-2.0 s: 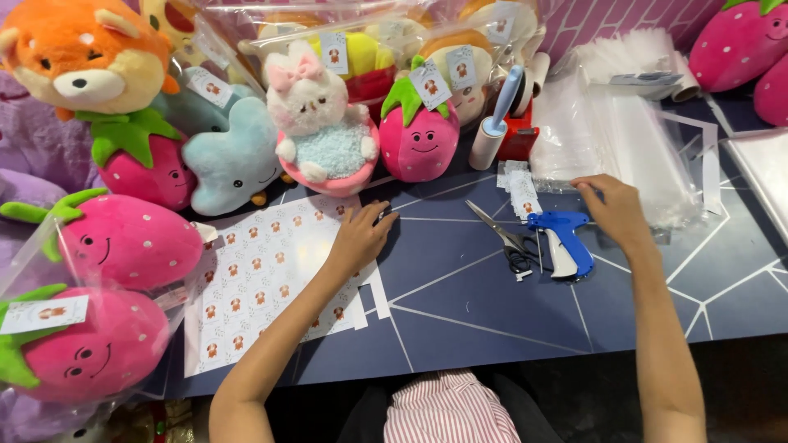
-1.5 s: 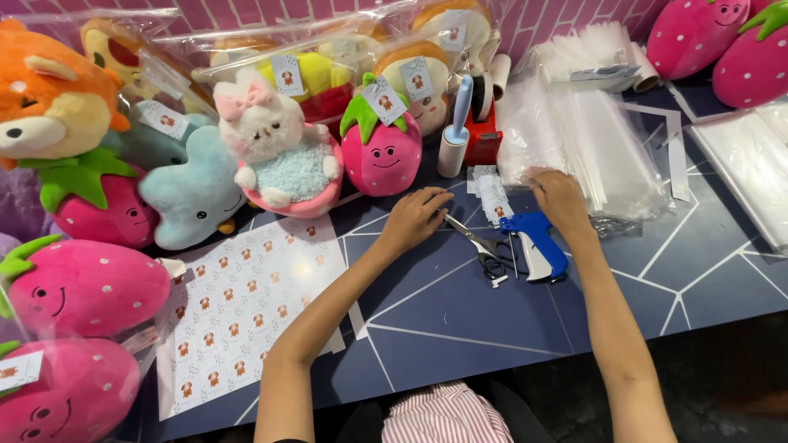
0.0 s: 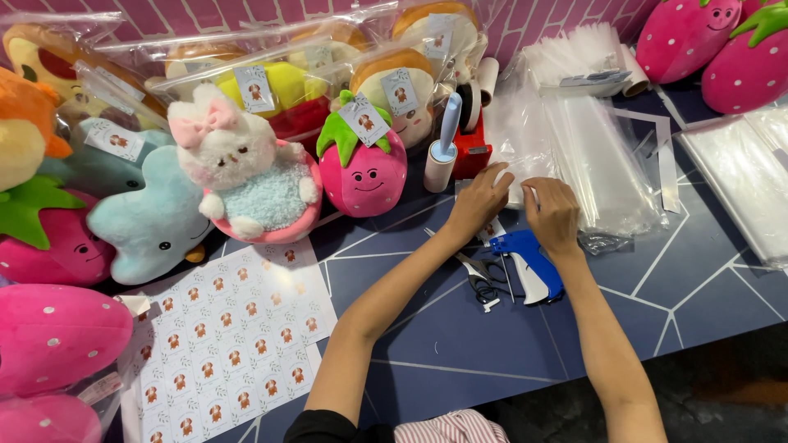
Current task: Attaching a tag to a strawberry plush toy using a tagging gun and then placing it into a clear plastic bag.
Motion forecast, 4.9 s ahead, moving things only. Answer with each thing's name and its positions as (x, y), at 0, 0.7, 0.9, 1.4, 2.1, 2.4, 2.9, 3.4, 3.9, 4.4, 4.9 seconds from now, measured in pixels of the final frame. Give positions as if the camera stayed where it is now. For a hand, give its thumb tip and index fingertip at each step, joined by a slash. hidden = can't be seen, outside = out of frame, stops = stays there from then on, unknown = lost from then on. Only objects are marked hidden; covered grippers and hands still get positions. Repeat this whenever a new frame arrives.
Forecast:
clear plastic bag: (522, 145) (521, 149) (520, 150) (523, 154) (528, 158) (539, 169) (560, 189) (615, 225) (518, 234) (407, 291) (353, 318)
left hand: (506, 186)/(510, 179) (504, 186)/(508, 177) (506, 185)/(508, 174) (530, 213)/(514, 170) (518, 197)/(521, 170) (516, 213)/(520, 169) (505, 202)/(511, 172) (523, 219)/(514, 181) (407, 215)/(412, 211) (297, 268)/(315, 244) (307, 258)/(318, 256)
right hand: (523, 183)/(524, 185) (543, 184)/(539, 187) (540, 183)/(538, 186) (567, 181)/(565, 182) (570, 178)/(567, 183) (596, 174)/(576, 185) (634, 199)/(612, 210) (765, 206)/(734, 214) (641, 166)/(624, 181) (465, 217)/(463, 219) (412, 261)/(399, 239)

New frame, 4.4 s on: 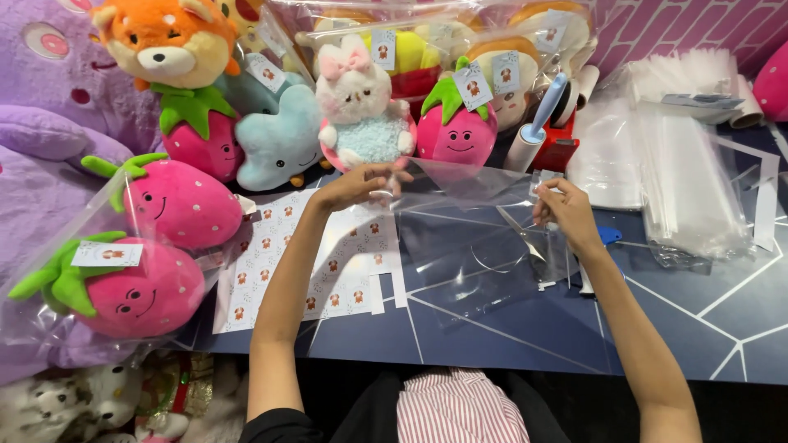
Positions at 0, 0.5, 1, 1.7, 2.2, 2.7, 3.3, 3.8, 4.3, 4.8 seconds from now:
clear plastic bag: (474, 236) (427, 241) (467, 209) (451, 211) (443, 218) (408, 221) (438, 237) (441, 240) (439, 230) (442, 240)
left hand: (394, 185)/(407, 175) (403, 178)/(411, 180) (410, 150)/(401, 149) (448, 165)/(446, 150) (462, 190)/(461, 151) (383, 154)/(433, 127) (381, 149)/(395, 139) (390, 147)/(395, 144) (392, 142)/(397, 150) (390, 147)/(395, 144)
right hand: (539, 187)/(535, 190) (487, 205)/(480, 184) (537, 155)/(512, 150) (486, 184)/(478, 164) (460, 239)/(449, 183) (498, 156)/(480, 142) (505, 165)/(495, 160) (502, 159)/(493, 170) (506, 155)/(494, 177) (501, 158)/(493, 160)

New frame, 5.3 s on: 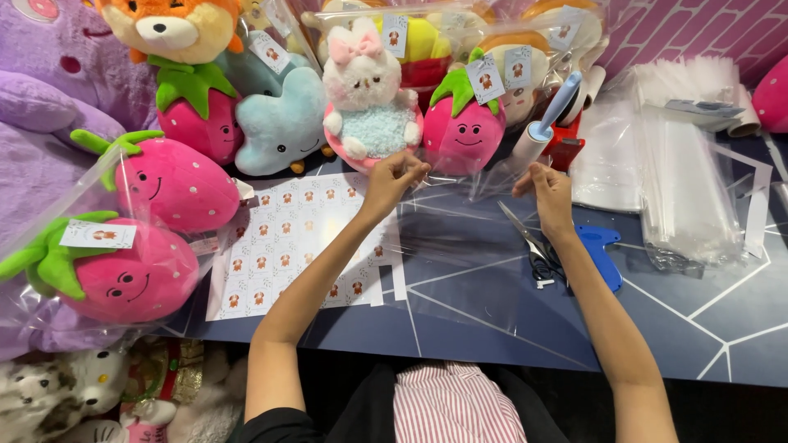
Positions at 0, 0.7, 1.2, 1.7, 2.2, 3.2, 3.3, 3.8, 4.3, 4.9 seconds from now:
clear plastic bag: (462, 250) (463, 247) (465, 242) (461, 254) (461, 253) (460, 257) (459, 257) (452, 260) stops
pink strawberry plush with tag: (463, 123) (463, 123) (463, 123) (463, 123) (463, 123) (463, 123) (463, 123) (461, 125) (481, 99) (472, 141)
left hand: (432, 168)/(426, 171) (420, 180)/(411, 146) (419, 171)/(408, 129) (415, 200)/(434, 162) (409, 193)/(433, 181) (414, 188)/(420, 170) (413, 193)/(419, 176) (417, 198)/(420, 180) (420, 200)/(424, 173) (418, 200)/(424, 174)
right hand: (532, 161)/(516, 184) (525, 172)/(518, 185) (530, 169)/(524, 200) (527, 172)/(519, 203) (534, 172)/(526, 202) (524, 133)/(520, 110) (490, 130)/(514, 89) (456, 140)/(496, 92) (485, 123)/(531, 71) (482, 166)/(511, 109)

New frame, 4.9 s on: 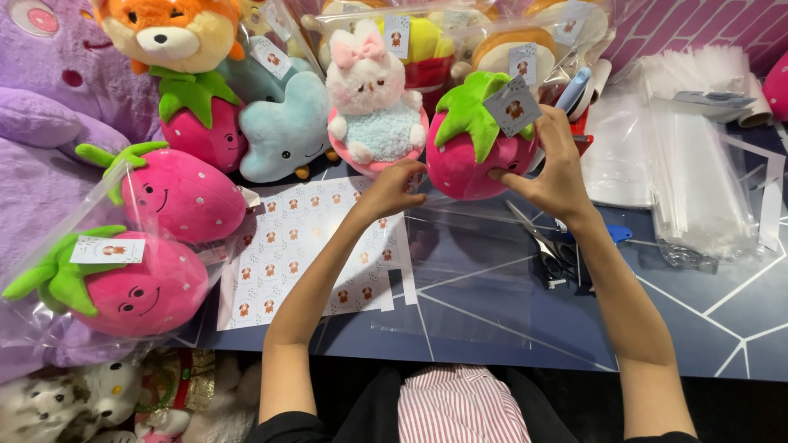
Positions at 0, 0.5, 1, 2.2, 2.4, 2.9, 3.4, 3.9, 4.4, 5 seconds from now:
clear plastic bag: (461, 266) (462, 265) (468, 257) (470, 257) (470, 257) (469, 252) stops
pink strawberry plush with tag: (480, 141) (473, 134) (473, 157) (480, 140) (477, 142) (471, 148) (458, 151) (451, 146) (462, 164) (465, 191)
left hand: (425, 202)/(431, 175) (436, 223)/(443, 173) (447, 211)/(444, 174) (464, 200)/(436, 130) (469, 198)/(428, 118) (470, 204)/(423, 119) (461, 197)/(416, 118) (443, 185)/(414, 128) (452, 180)/(430, 145) (450, 188)/(421, 179)
right hand: (491, 166)/(520, 108) (489, 157)/(529, 96) (481, 188)/(504, 122) (484, 163)/(519, 119) (477, 164)/(515, 119) (471, 163)/(504, 119) (472, 167)/(495, 122) (500, 158)/(503, 152) (513, 149)/(513, 153) (510, 168)/(510, 169)

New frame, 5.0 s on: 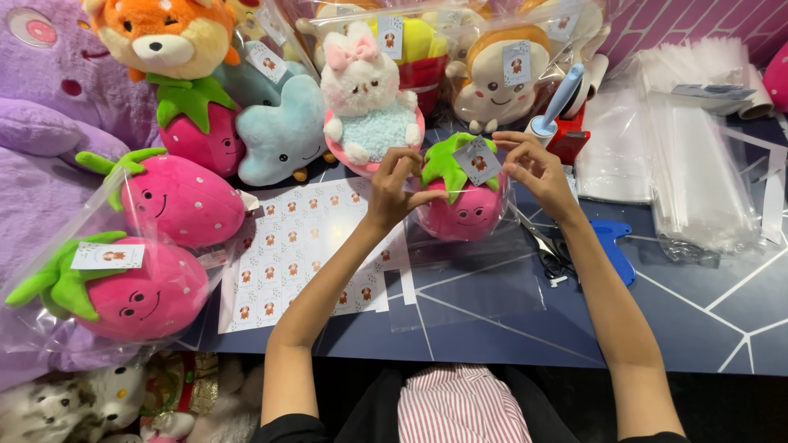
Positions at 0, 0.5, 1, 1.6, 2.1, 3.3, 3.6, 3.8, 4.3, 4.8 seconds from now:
clear plastic bag: (465, 249) (471, 252) (463, 250) (467, 258) (469, 236) (467, 208) (466, 186) (465, 180) (467, 172) (469, 168)
pink strawberry plush with tag: (461, 191) (467, 194) (471, 201) (480, 199) (473, 205) (465, 203) (462, 198) (461, 198) (461, 194) (460, 200)
left hand: (445, 188)/(416, 180) (444, 171)/(431, 175) (436, 149)/(432, 131) (462, 214)/(446, 172) (471, 188)/(456, 154) (446, 205)/(432, 139) (445, 187)/(429, 127) (447, 178)/(429, 122) (443, 168)/(424, 108) (424, 146)/(438, 128)
right hand: (504, 167)/(504, 169) (516, 148)/(515, 157) (517, 138)/(513, 144) (528, 193)/(512, 166) (525, 162)/(500, 151) (518, 185)/(491, 167) (503, 165)/(483, 161) (500, 155)/(487, 157) (506, 151)/(499, 144) (539, 164)/(509, 136)

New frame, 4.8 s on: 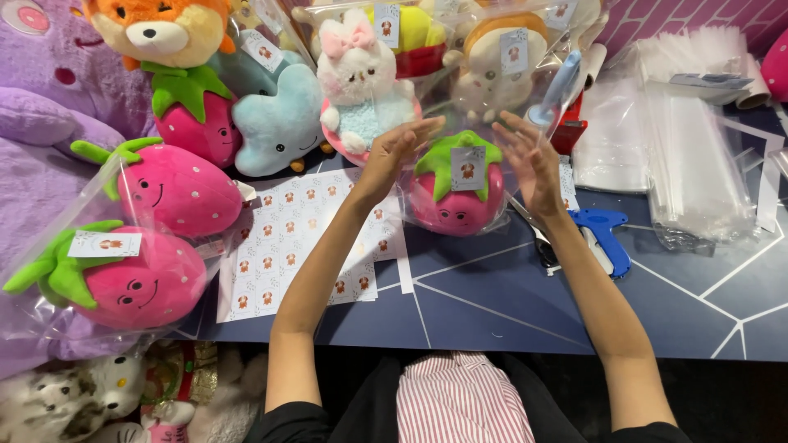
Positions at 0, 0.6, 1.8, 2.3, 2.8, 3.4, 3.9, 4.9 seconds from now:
clear plastic bag: (465, 154) (459, 138) (458, 153) (462, 151) (460, 151) (460, 149) stops
pink strawberry plush with tag: (457, 187) (451, 177) (447, 184) (451, 180) stops
left hand: (420, 132)/(435, 113) (375, 102)/(415, 98) (434, 219)/(411, 155) (434, 208)/(412, 151) (428, 198)/(408, 151) (434, 192)/(412, 144) (430, 191)/(409, 133) (394, 132)/(392, 125)
right hand: (536, 149)/(506, 122) (553, 116)/(542, 118) (494, 168)/(473, 164) (503, 171)/(477, 175) (500, 173)/(484, 163) (498, 161)/(489, 154) (489, 148)/(477, 131) (548, 116)/(511, 107)

